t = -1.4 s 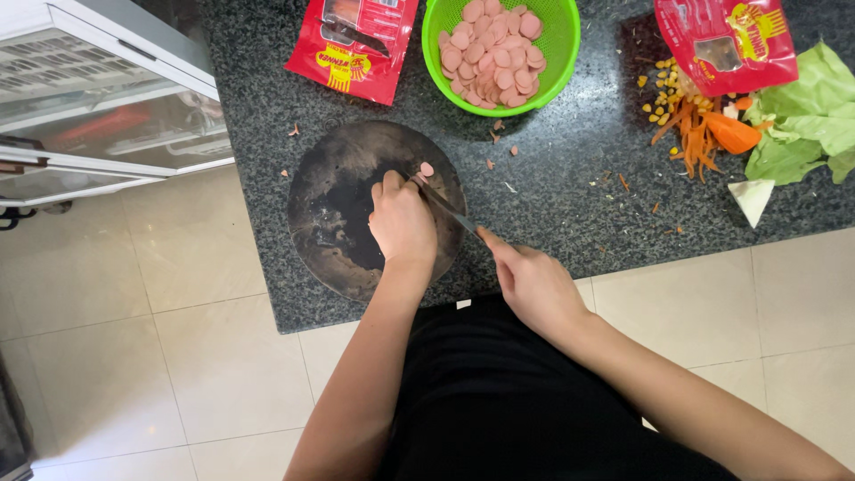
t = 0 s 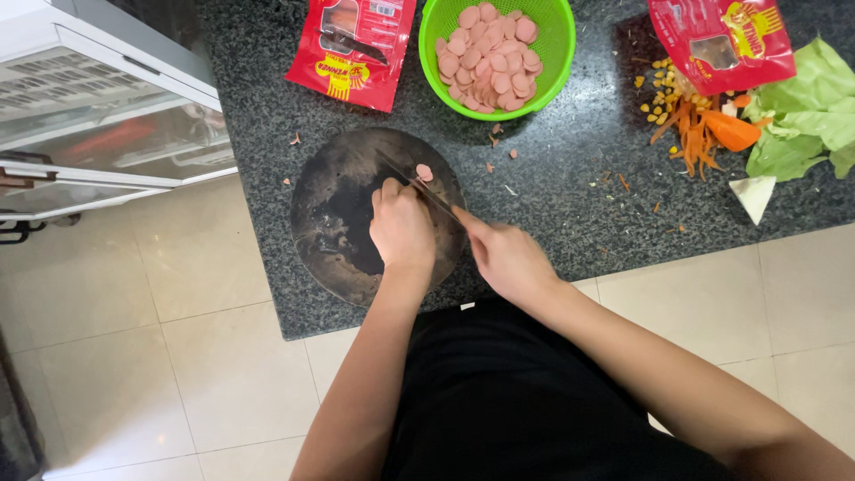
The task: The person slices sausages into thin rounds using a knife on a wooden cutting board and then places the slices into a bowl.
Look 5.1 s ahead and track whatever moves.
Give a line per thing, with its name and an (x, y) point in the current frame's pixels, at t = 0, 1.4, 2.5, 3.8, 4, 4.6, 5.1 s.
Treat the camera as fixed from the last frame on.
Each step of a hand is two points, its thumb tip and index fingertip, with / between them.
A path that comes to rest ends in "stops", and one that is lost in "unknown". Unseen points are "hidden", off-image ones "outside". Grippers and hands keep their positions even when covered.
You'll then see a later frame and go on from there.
cleaver knife with wooden handle: (425, 191) (426, 195) (407, 183) (449, 222) (446, 220) (429, 200) (447, 221)
right hand: (472, 238)/(454, 205) (476, 242)/(458, 211) (455, 225)/(436, 195) (501, 269)/(482, 235) (498, 263)/(478, 230) (473, 240)/(455, 211) (500, 267)/(479, 233)

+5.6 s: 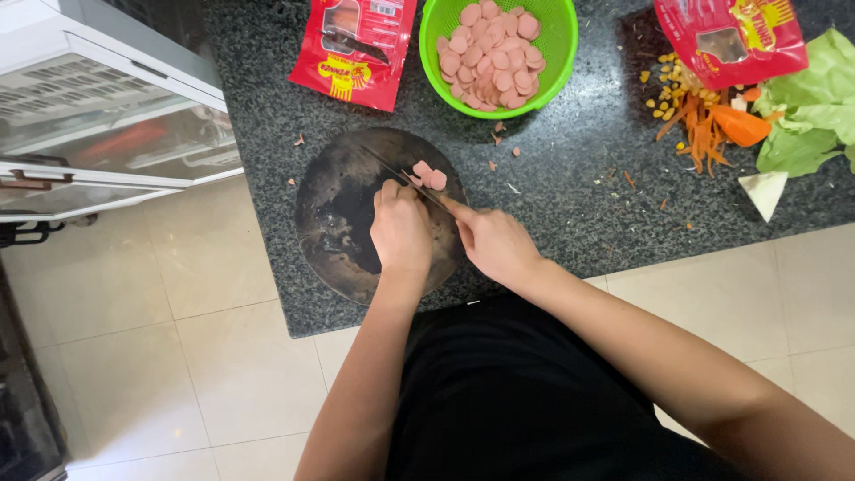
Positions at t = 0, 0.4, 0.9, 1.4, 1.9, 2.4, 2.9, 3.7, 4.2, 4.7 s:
cleaver knife with wooden handle: (412, 184) (450, 214) (418, 189) (413, 191) (431, 199) (451, 221) (450, 221) (415, 197) (431, 209) (408, 185)
right hand: (460, 223)/(439, 192) (505, 261)/(485, 228) (470, 232)/(452, 203) (468, 238)/(449, 209) (478, 243)/(460, 214) (502, 265)/(482, 232) (502, 265)/(481, 232) (470, 241)/(451, 211) (485, 247)/(467, 221) (461, 225)/(440, 200)

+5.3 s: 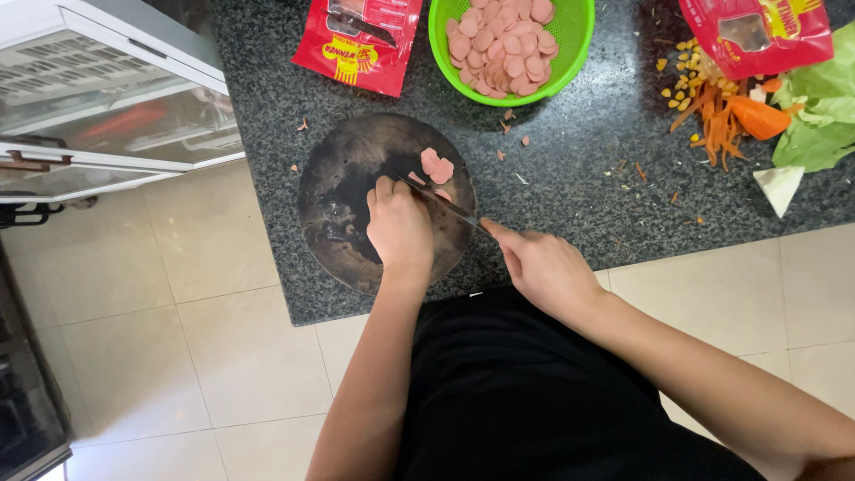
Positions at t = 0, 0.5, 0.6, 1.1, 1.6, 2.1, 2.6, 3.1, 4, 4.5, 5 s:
cleaver knife with wooden handle: (452, 207) (403, 174) (402, 174) (452, 209) (401, 176) (457, 213) (405, 178) (446, 205) (449, 208) (407, 182) (449, 210)
right hand: (506, 250)/(484, 218) (458, 215)/(439, 187) (455, 215)/(435, 186) (507, 254)/(486, 223) (455, 215)/(434, 187) (511, 255)/(491, 223) (461, 218)/(440, 190) (500, 247)/(481, 217) (506, 251)/(487, 221) (456, 219)/(436, 193) (501, 252)/(482, 222)

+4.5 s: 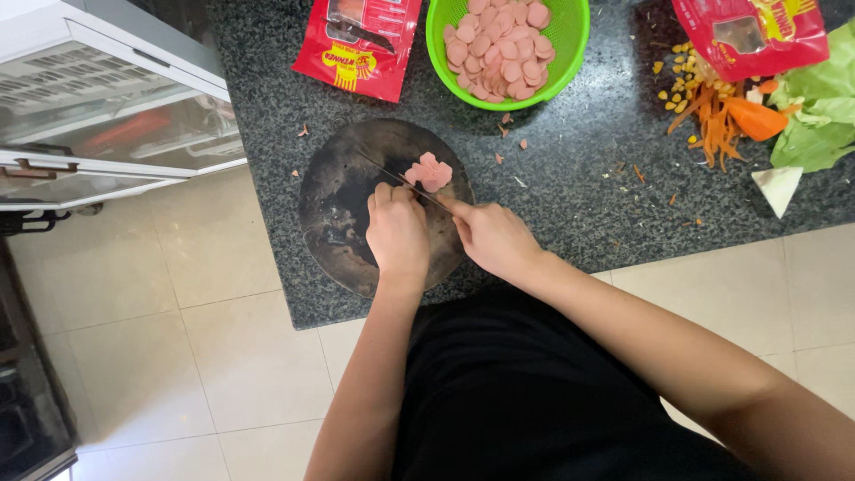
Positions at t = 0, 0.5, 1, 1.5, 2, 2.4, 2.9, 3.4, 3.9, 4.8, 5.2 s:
cleaver knife with wooden handle: (407, 184) (449, 212) (399, 177) (451, 213) (404, 183) (433, 189) (460, 211) (521, 152) (560, 134) (547, 139) (532, 144)
pink sausage: hidden hidden hidden hidden hidden (410, 202) (398, 210) (385, 220) stops
left hand: (412, 201)/(411, 196) (413, 199)/(408, 204) (414, 199)/(411, 198) (413, 201)/(409, 204) (414, 199)/(411, 197) (408, 212)/(406, 206) (436, 206)/(436, 185) (459, 194)/(448, 182) (448, 105)/(435, 94) (455, 113)/(452, 108) (434, 159)/(425, 149)
right hand: (456, 221)/(436, 195) (501, 254)/(482, 224) (451, 213)/(432, 189) (508, 253)/(488, 223) (453, 216)/(432, 190) (491, 234)/(471, 204) (491, 246)/(472, 218) (549, 206)/(550, 193) (577, 194)/(575, 188) (572, 198)/(572, 189) (566, 198)/(565, 196)

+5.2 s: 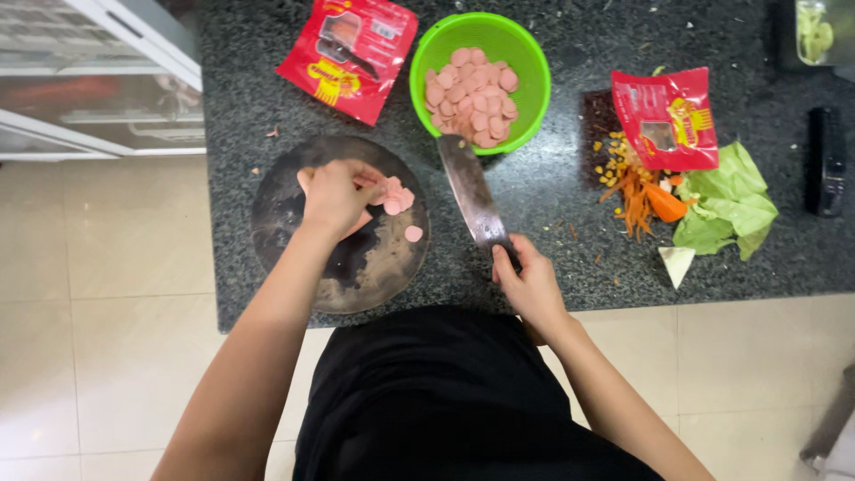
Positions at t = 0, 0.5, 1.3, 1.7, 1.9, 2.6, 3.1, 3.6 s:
cleaver knife with wooden handle: (474, 198) (450, 223) (426, 231) (497, 187) (517, 123) (488, 159) (373, 202) (390, 226)
pink sausage: (354, 224) (354, 224) (354, 224) (354, 224) (354, 224) (351, 216) (348, 203) (353, 198)
small pile of sausage slices: (394, 196) (394, 196) (381, 200) (463, 124) (459, 113) stops
left hand: (384, 191)/(377, 181) (413, 238)/(400, 222) (378, 204)/(371, 200) (441, 149)/(438, 122) (438, 145)/(434, 117) (365, 214)/(363, 198) (363, 199)/(361, 204) (358, 207)/(361, 207)
right hand: (496, 250)/(495, 249) (479, 254)/(478, 264) (455, 255)/(455, 264) (514, 218)/(507, 227) (546, 201)/(550, 170) (494, 230)/(494, 208) (410, 251)/(403, 222) (428, 276)/(420, 245)

